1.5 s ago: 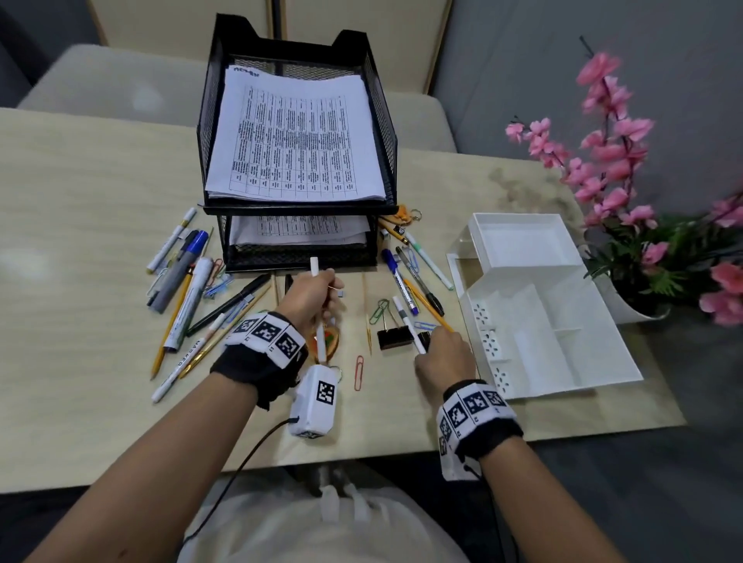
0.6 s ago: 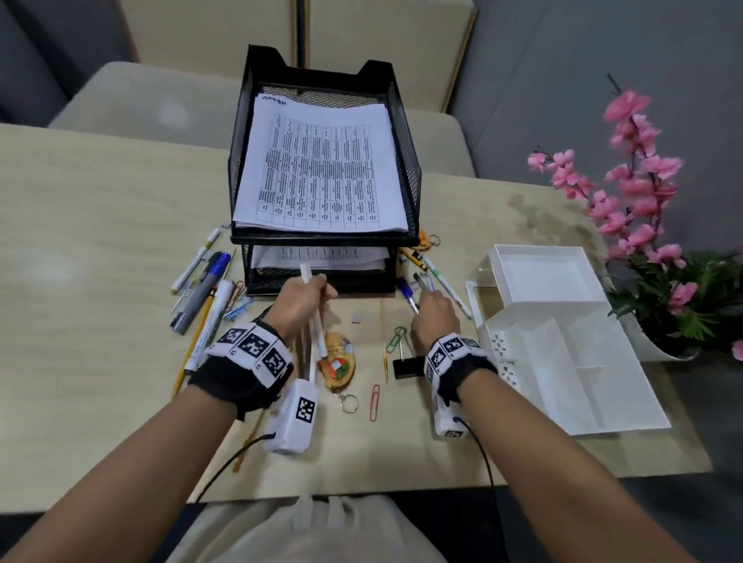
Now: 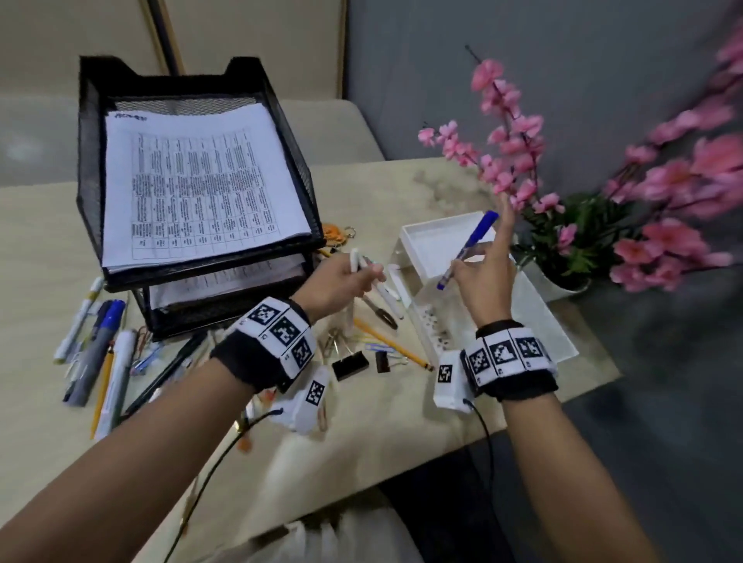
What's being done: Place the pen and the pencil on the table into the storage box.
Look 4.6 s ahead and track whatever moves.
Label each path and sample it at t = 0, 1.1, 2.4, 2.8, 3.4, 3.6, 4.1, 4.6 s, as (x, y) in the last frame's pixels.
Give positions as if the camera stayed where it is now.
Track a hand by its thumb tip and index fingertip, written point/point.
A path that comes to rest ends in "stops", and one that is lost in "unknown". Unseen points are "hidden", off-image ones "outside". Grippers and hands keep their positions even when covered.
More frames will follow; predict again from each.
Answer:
white pen: (353, 284) (499, 271) (474, 282) stops
blue-capped pen: (467, 250) (518, 278) (491, 280) stops
white and green pen: (383, 290) (383, 290) (361, 263) (290, 318) (272, 334) (280, 334) (330, 324) (288, 333)
yellow pencil: (328, 256) (328, 256) (328, 256) (331, 254) (329, 271) (337, 283) (335, 302) (292, 331)
grey pen with black grip: (377, 309) (377, 309) (377, 309) (377, 309) hidden hidden hidden (373, 333)
orange wooden keychain: (333, 236) (333, 236) (333, 236) (333, 236) (346, 263) (364, 285) stops
left hand: (378, 263)/(383, 281) (494, 252)/(500, 231) (298, 289)/(310, 293) (273, 265)/(284, 270) (274, 286)/(286, 293) (289, 297)/(303, 303) (329, 280)/(343, 291) (289, 286)/(305, 304)
right hand: (460, 264)/(503, 201) (525, 271)/(527, 268) (374, 288)/(373, 282) (341, 247)/(333, 248) (351, 287)/(336, 278) (356, 310)/(352, 306) (349, 336)/(364, 352) (390, 342)/(388, 345)

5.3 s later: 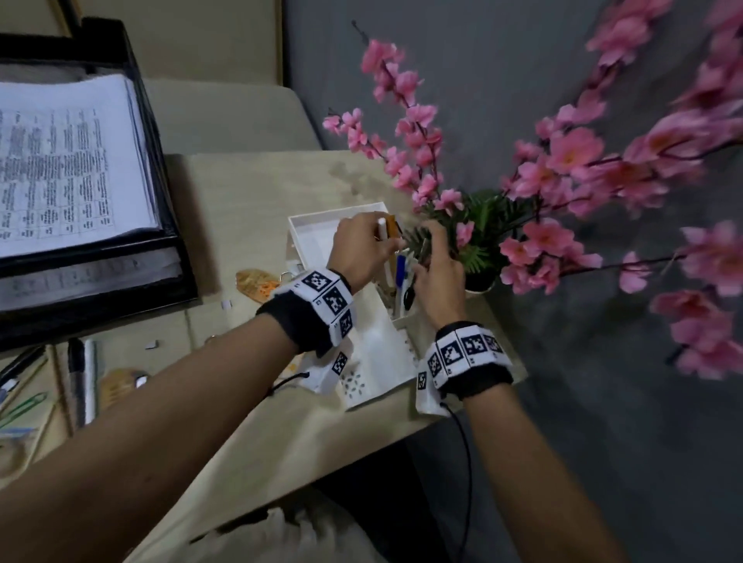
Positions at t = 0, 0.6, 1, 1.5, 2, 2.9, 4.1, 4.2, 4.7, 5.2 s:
white and green pen: (384, 250) (379, 267) (377, 277) (377, 277) (377, 277) (377, 277) hidden hidden hidden hidden
yellow pencil: (392, 244) (385, 257) stops
grey pen with black grip: (411, 288) (393, 283) hidden hidden hidden hidden hidden hidden hidden hidden
yellow pencil: (245, 336) (245, 336) (268, 355) (219, 316) (24, 350) outside (341, 316) (355, 312) (361, 257) (388, 281)
fine wooden paintbrush: (193, 363) (193, 363) (193, 363) (193, 363) (179, 332) hidden (386, 286) (414, 277) (446, 334) (434, 322)
plain white pen: (89, 381) (89, 381) (89, 381) (89, 381) (89, 381) (83, 392) (474, 287) (499, 290) (488, 279) (432, 234)
left hand: (402, 240)/(394, 242) (358, 277)/(371, 268) (201, 282)/(217, 284) (130, 318)/(148, 331) (3, 319)/(19, 342) outside (342, 272)/(358, 277) (354, 269)/(370, 272) (366, 230)/(375, 246) (388, 245)/(383, 237)
right hand: (419, 266)/(423, 217) (389, 301)/(388, 254) (283, 320)/(275, 320) (225, 353)/(225, 353) (185, 348)/(194, 343) (75, 384)/(97, 378) (428, 283)/(434, 290) (452, 281)/(467, 292) (479, 287)/(471, 294) (430, 222)/(420, 229)

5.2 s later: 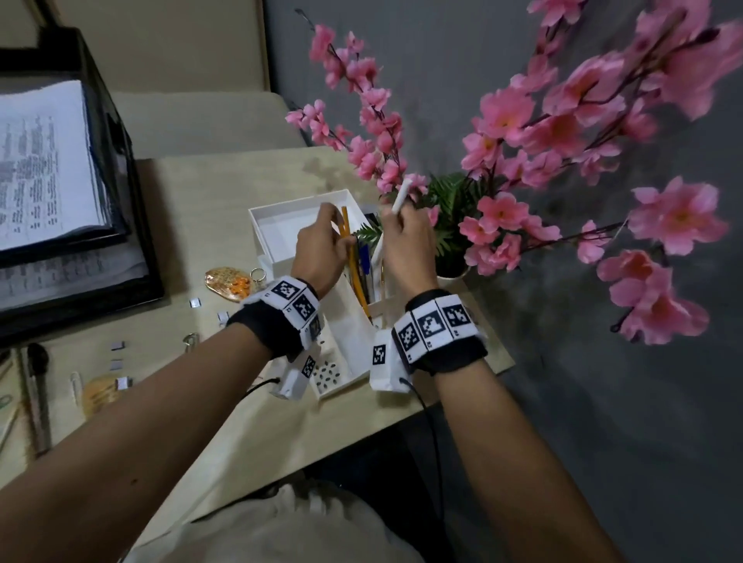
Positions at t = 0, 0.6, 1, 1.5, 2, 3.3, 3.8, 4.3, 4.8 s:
yellow pencil: (352, 269) (354, 276) (340, 260) stops
fine wooden paintbrush: (401, 310) (391, 299) (386, 292) stops
plain white pen: (391, 218) (364, 260) hidden hidden hidden hidden hidden hidden hidden
black-capped pen: (39, 392) (39, 392) (39, 392) (39, 392) outside outside outside (227, 276) (361, 230)
wide gold-tipped paintbrush: (23, 400) (23, 400) (23, 400) (23, 400) (23, 400) outside outside (268, 256) (434, 296)
thin gold-tipped paintbrush: outside outside outside outside outside outside (8, 426) (253, 295) (422, 302)
left hand: (349, 233)/(342, 224) (346, 242)/(346, 227) (225, 262)/(237, 262) outside outside outside outside (237, 288)/(222, 318) (371, 226)/(359, 208)
right hand: (386, 205)/(379, 214) (370, 270)/(370, 271) (292, 262)/(281, 253) (27, 409)/(46, 410) outside outside outside (259, 252)/(239, 257) (456, 284)/(454, 286)

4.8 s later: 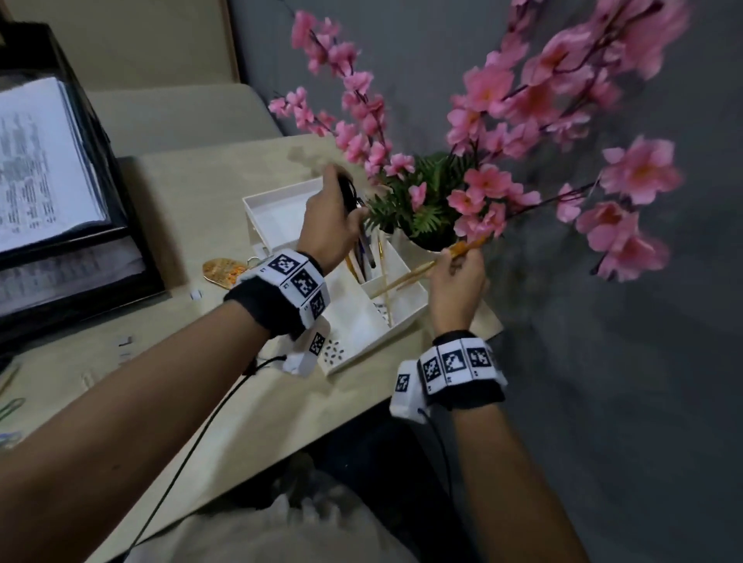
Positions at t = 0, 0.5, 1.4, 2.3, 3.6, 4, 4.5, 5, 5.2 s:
black-capped pen: (353, 209) (363, 256) hidden hidden hidden hidden hidden hidden hidden
wide gold-tipped paintbrush: (427, 267) (417, 295) (406, 299) stops
thin gold-tipped paintbrush: (416, 274) (407, 300) hidden hidden hidden hidden (392, 328) stops
long black pen: outside outside outside outside outside outside (149, 254) (351, 219) (360, 246)
white patterned pen: outside outside outside outside outside outside (168, 280) (349, 239) (346, 237)
white whiteboard marker: outside outside outside outside outside outside (273, 253) (375, 236) (369, 248)
left hand: (364, 203)/(351, 186) (351, 248)/(365, 218) outside outside outside outside (165, 270)/(166, 289) (344, 234)/(346, 239) (351, 258)/(351, 260)
right hand: (448, 252)/(445, 255) (433, 272)/(452, 264) outside (9, 403)/(39, 390) outside outside (246, 272)/(292, 199) (375, 223)/(378, 191) (376, 239)/(370, 207)

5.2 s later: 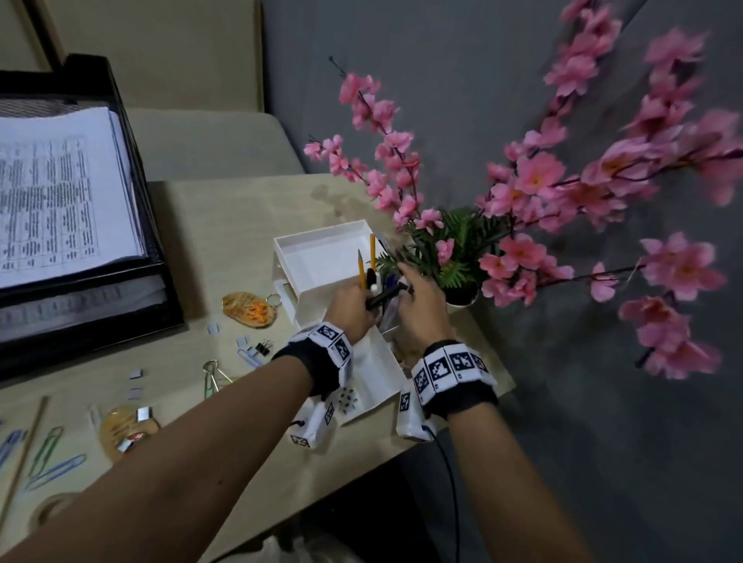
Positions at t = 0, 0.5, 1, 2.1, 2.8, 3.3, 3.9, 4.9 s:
small gold-ferruled paintbrush: hidden hidden hidden outside outside outside outside (84, 404)
yellow pencil: hidden hidden hidden hidden hidden outside outside (45, 374)
left hand: (376, 307)/(374, 308) (393, 308)/(386, 311) (369, 269)/(361, 250) outside outside outside outside (1, 396)/(12, 432)
right hand: (404, 292)/(399, 259) (402, 274)/(400, 269) (413, 268)/(415, 259) outside outside outside outside (115, 390)/(100, 394)

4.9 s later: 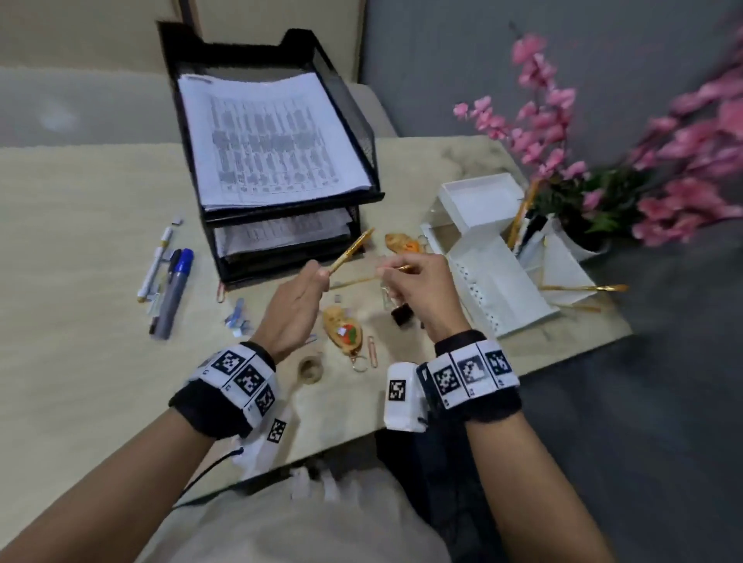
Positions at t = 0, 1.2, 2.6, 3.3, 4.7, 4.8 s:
small gold-ferruled paintbrush: (369, 277) (563, 277) hidden hidden hidden hidden
yellow pencil: (346, 255) (519, 223) hidden hidden hidden hidden
grey marker with blue cap: (173, 294) hidden (182, 286) (41, 357) (121, 317) (139, 322)
white pen with yellow band: (154, 263) (154, 263) (154, 263) (154, 263) (170, 287) (194, 292)
left hand: (325, 266)/(322, 294) (518, 245)/(510, 247) (96, 357)/(108, 368) (42, 312)/(44, 319) (143, 318)/(138, 317) (161, 326)/(157, 323)
right hand: (380, 273)/(374, 274) (583, 274)/(575, 277) (169, 315)/(188, 306) (146, 302)/(162, 306) (199, 327)/(200, 329) (201, 305)/(197, 301)

